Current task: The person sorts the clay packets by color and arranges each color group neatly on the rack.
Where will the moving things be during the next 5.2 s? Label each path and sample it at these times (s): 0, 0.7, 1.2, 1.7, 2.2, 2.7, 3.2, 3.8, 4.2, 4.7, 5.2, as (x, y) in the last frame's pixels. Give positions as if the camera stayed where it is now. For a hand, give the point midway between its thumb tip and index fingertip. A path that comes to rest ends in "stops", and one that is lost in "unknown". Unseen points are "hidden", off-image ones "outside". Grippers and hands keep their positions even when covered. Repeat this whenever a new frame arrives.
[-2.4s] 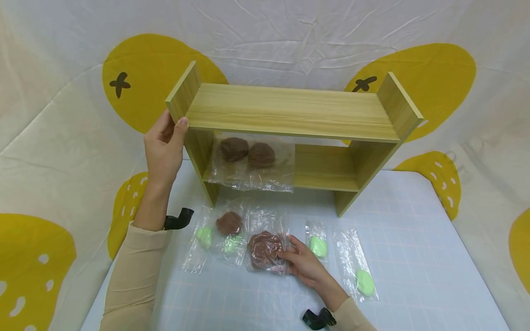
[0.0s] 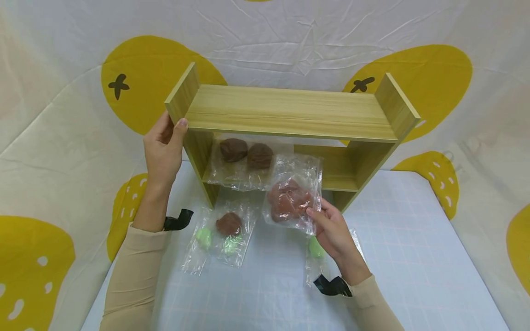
large brown clay packet: (291, 200) (298, 181) (298, 168) (298, 169) (299, 169) (297, 168) stops
right hand: (305, 203) (315, 183) (313, 169) (323, 178) (324, 190) (319, 184) (314, 184) (317, 197) (312, 203) (297, 206) (278, 208)

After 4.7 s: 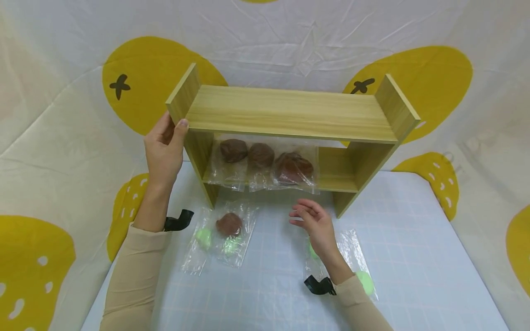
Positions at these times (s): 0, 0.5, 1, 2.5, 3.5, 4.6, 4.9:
brown clay packet: (229, 225) (229, 225) (229, 225) (227, 225) (248, 225) (254, 228) (254, 230)
right hand: (297, 207) (278, 209) (264, 211) (238, 236) (264, 227) (262, 231) (263, 231)

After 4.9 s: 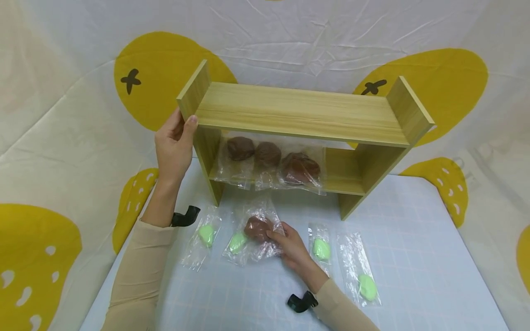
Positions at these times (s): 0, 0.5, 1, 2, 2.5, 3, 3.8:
brown clay packet: (258, 229) (265, 233) (271, 237) (332, 183) (339, 184) (340, 186) (342, 180)
right hand: (267, 231) (273, 235) (280, 236) (345, 190) (355, 194) (354, 207) (347, 200)

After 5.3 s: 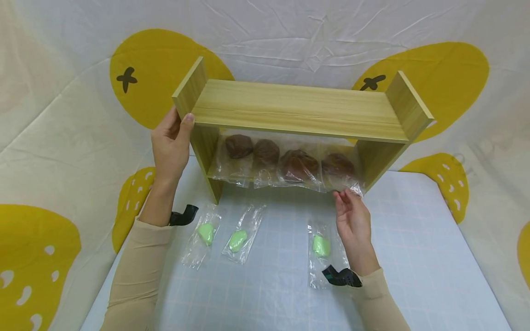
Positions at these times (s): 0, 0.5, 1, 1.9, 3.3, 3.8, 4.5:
green clay packet: hidden hidden hidden (365, 280) (364, 285) (363, 273) (354, 267)
right hand: (348, 190) (352, 202) (351, 208) (361, 220) (363, 267) (364, 259) (356, 249)

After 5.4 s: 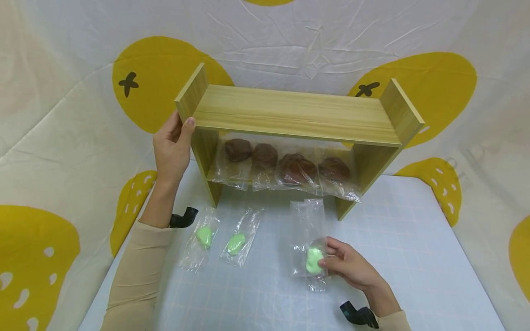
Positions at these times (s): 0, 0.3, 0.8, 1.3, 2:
green clay packet: (315, 261) (313, 255) (305, 225) (286, 184) (239, 142)
right hand: (317, 257) (315, 251) (309, 222) (288, 177) (241, 138)

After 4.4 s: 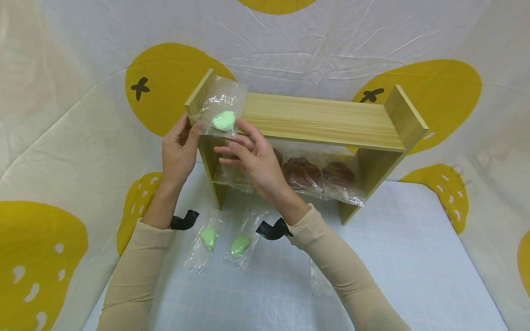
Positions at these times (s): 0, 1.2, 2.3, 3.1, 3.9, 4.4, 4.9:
right hand: (231, 129) (273, 163) (312, 217) (329, 241) (326, 255) (322, 251) (318, 250)

